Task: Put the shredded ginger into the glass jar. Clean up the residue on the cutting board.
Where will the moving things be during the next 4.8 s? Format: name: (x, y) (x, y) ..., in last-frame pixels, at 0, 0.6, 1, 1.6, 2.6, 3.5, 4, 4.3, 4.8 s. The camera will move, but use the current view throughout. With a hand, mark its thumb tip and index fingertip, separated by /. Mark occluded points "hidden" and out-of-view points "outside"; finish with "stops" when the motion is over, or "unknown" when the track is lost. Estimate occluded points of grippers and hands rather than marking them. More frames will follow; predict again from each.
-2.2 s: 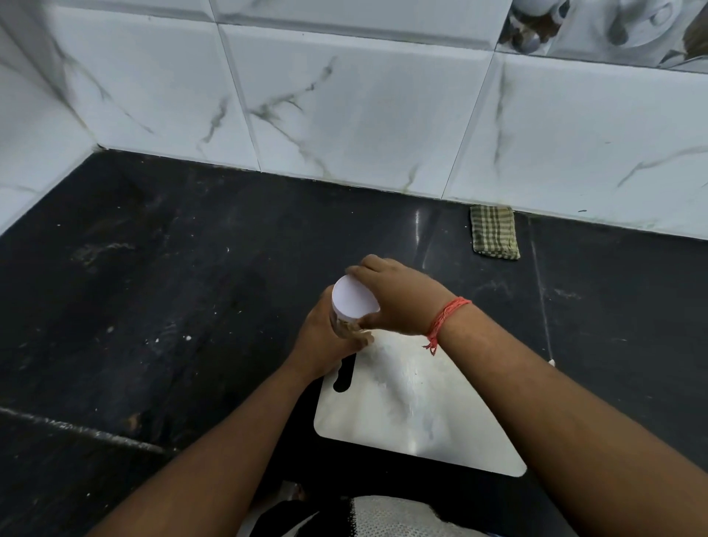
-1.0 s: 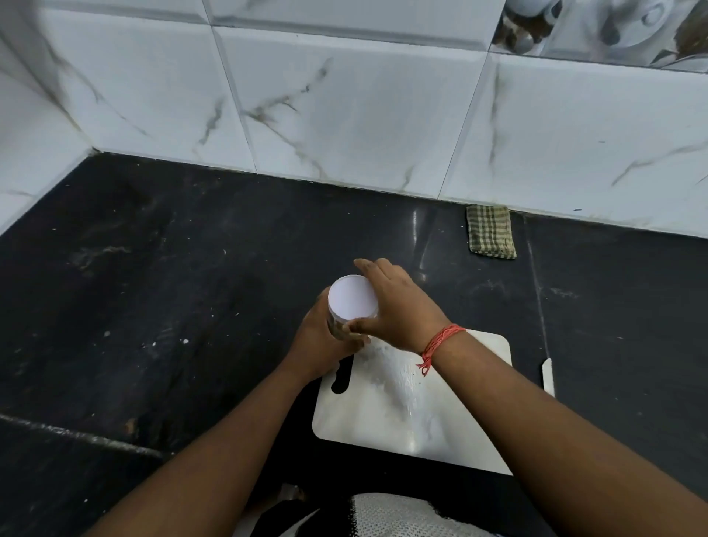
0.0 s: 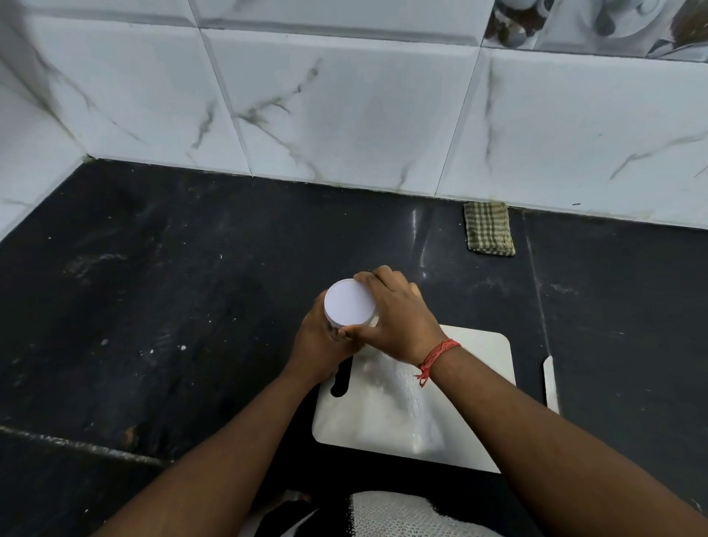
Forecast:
clear glass jar: (340, 332) (352, 329) (354, 325) (359, 267) stops
white jar lid: (348, 302) (351, 301) (353, 294) (360, 238) stops
steel cutting board: (412, 396) (412, 396) (412, 396) (412, 396) (412, 396) (412, 396) (412, 396) (421, 388) (424, 387)
yellow-handled knife: (552, 393) (552, 393) (552, 393) (552, 393) (552, 393) (552, 393) (659, 488) (649, 485) (653, 489)
left hand: (369, 340)/(338, 290) (358, 350)/(332, 293) (351, 340)/(339, 292) (361, 280)/(348, 237) (374, 328)/(363, 294) (372, 375)/(359, 342) (342, 362)/(329, 340) (336, 352)/(324, 352) (338, 347)/(340, 334)
right hand: (341, 325)/(357, 272) (366, 340)/(386, 297) (366, 337)/(373, 301) (374, 278)/(376, 249) (407, 325)/(419, 292) (535, 423)/(548, 409) (566, 428)/(559, 412) (550, 414)/(546, 398) (554, 413)/(554, 401)

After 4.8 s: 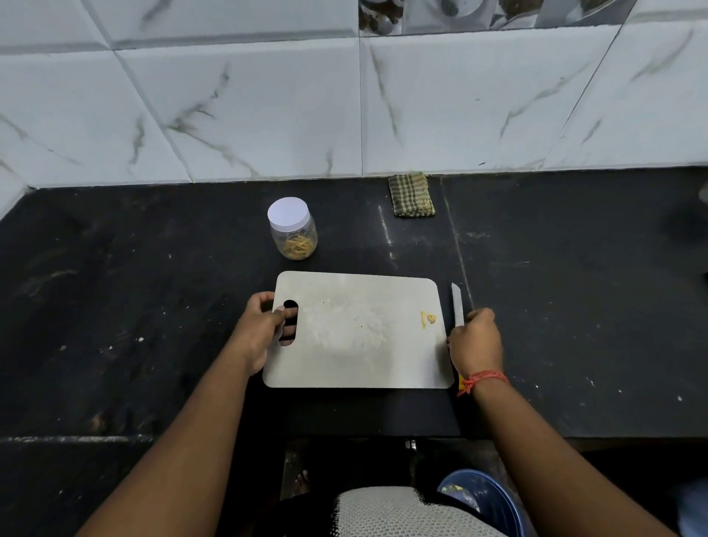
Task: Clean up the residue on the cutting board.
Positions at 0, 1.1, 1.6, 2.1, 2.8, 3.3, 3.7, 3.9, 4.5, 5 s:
steel cutting board: (358, 330) (404, 401) (467, 498) outside outside (422, 527) (425, 514) (423, 509) (426, 515) (432, 522)
yellow-handled knife: (459, 313) (535, 467) outside outside outside outside outside outside outside outside
ginger scraps: (428, 319) (503, 417) outside outside outside outside (477, 527) (486, 526) hidden hidden
left hand: (281, 311)/(282, 300) (324, 350)/(332, 344) (386, 430)/(397, 423) (410, 499)/(420, 489) (375, 513)/(387, 507) (376, 499)/(385, 493) (385, 499)/(394, 488) (388, 491)/(397, 482) (391, 493)/(402, 484) (389, 499)/(401, 486)
right hand: (470, 331)/(468, 321) (552, 470)/(562, 455) outside outside outside outside outside outside outside outside

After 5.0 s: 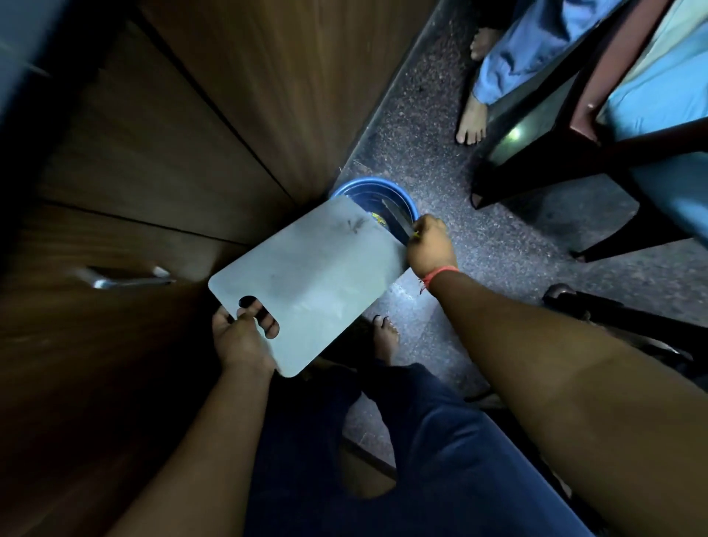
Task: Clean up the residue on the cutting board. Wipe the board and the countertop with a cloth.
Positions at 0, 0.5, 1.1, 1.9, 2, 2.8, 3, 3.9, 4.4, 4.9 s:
steel cutting board: (309, 283) (310, 316) (280, 325) outside outside outside outside outside stops
yellow-handled knife: (405, 225) (447, 197) (523, 116) outside outside outside outside outside outside outside
left hand: (255, 322)/(246, 301) (200, 378)/(183, 359) (17, 431)/(0, 413) outside outside outside outside outside outside outside
right hand: (419, 240)/(415, 233) (458, 218)/(463, 208) (518, 164)/(529, 130) outside outside outside outside outside outside outside

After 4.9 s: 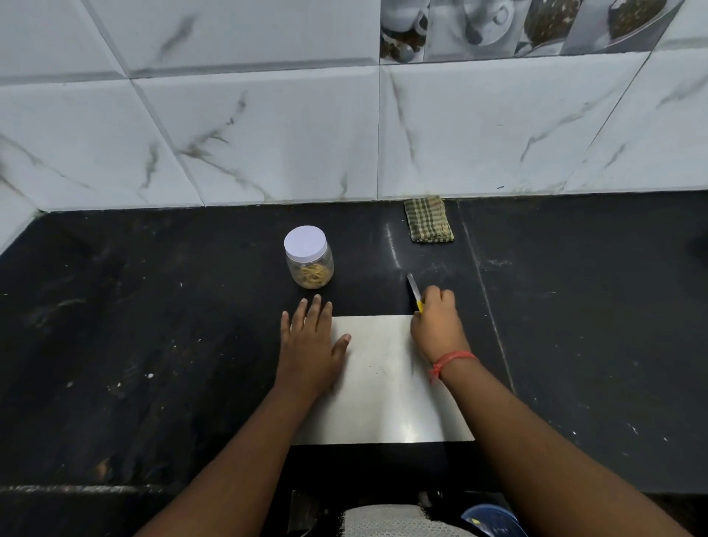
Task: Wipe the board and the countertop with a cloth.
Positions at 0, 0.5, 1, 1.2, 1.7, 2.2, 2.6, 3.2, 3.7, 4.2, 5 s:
steel cutting board: (382, 378) (382, 378) (382, 378) (382, 378) (382, 378) (375, 377) (372, 381) (321, 378) (222, 384) (180, 374) (178, 375)
yellow-handled knife: (417, 299) (378, 259) (381, 271) stops
left hand: (344, 332)/(326, 304) (348, 320)/(333, 292) (344, 322)/(329, 296) (337, 331)/(321, 304) (319, 361)/(297, 334) (299, 349)/(294, 343) (280, 361)/(292, 355) (227, 373)/(233, 358) (120, 403)/(132, 406) (93, 397)/(93, 391) (152, 377)/(121, 373)
right hand: (428, 317)/(424, 306) (378, 271)/(387, 263) (392, 275)/(404, 271) (411, 297)/(423, 291) (439, 363)/(454, 353) (455, 365)/(468, 357) (469, 371)/(475, 373) (412, 356)/(403, 350) (308, 345)/(299, 339) (261, 324)/(258, 322) (259, 347)/(254, 317)

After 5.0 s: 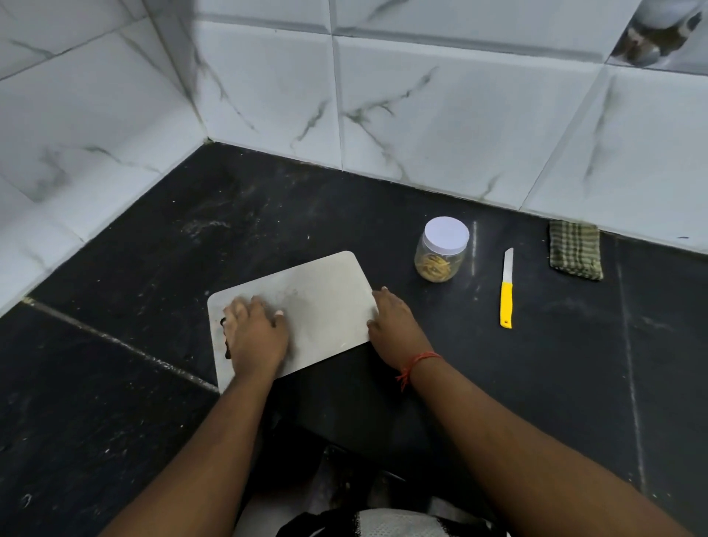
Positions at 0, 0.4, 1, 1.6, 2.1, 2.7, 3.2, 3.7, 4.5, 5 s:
green checked cloth: (575, 249) (575, 249) (575, 249) (579, 237) (575, 282) (444, 314) (302, 328) (273, 323) (291, 313) (269, 325)
left hand: (275, 312)/(251, 299) (414, 320)/(402, 286) (517, 330)/(507, 294) (501, 327)/(489, 296) (490, 336)/(475, 300) (371, 343)/(356, 310) (249, 343)/(235, 317) (243, 364)/(232, 340) (255, 373)/(249, 346) (252, 371)/(247, 347)
right hand: (373, 321)/(374, 291) (436, 315)/(450, 286) (556, 301)/(573, 285) (585, 269)/(579, 257) (591, 299)/(588, 291) (460, 314)/(453, 307) (328, 349)/(317, 332) (251, 366)/(259, 334) (279, 353)/(278, 319) (263, 372)/(256, 341)

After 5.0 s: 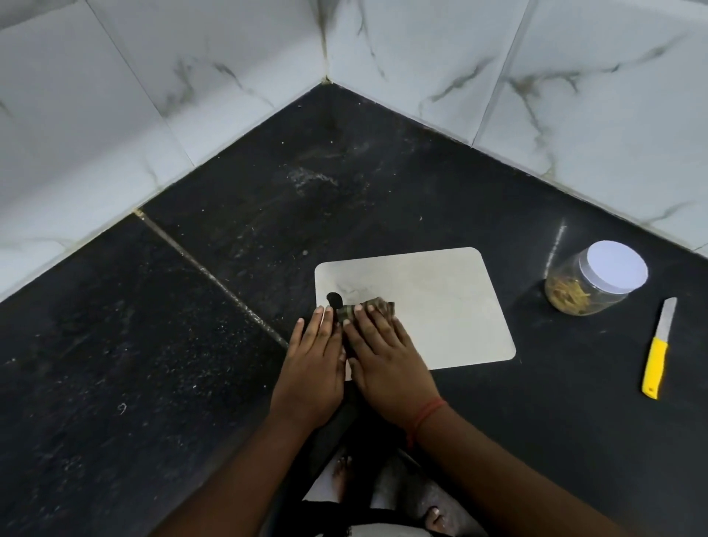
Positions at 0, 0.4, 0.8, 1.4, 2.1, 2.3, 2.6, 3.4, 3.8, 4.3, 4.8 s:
green checked cloth: (366, 309) (349, 274) (378, 270) (360, 278) (478, 257) (433, 271) (477, 278) (379, 329) (495, 316) (505, 314) (481, 326)
right hand: (353, 358)/(350, 321) (338, 310)/(334, 279) (358, 301)/(365, 271) (348, 315)/(345, 282) (458, 282)/(467, 258) (418, 304)/(420, 275) (455, 305)/(464, 276) (365, 375)/(367, 335) (473, 349)/(484, 317) (487, 342)/(497, 313) (461, 357)/(468, 326)

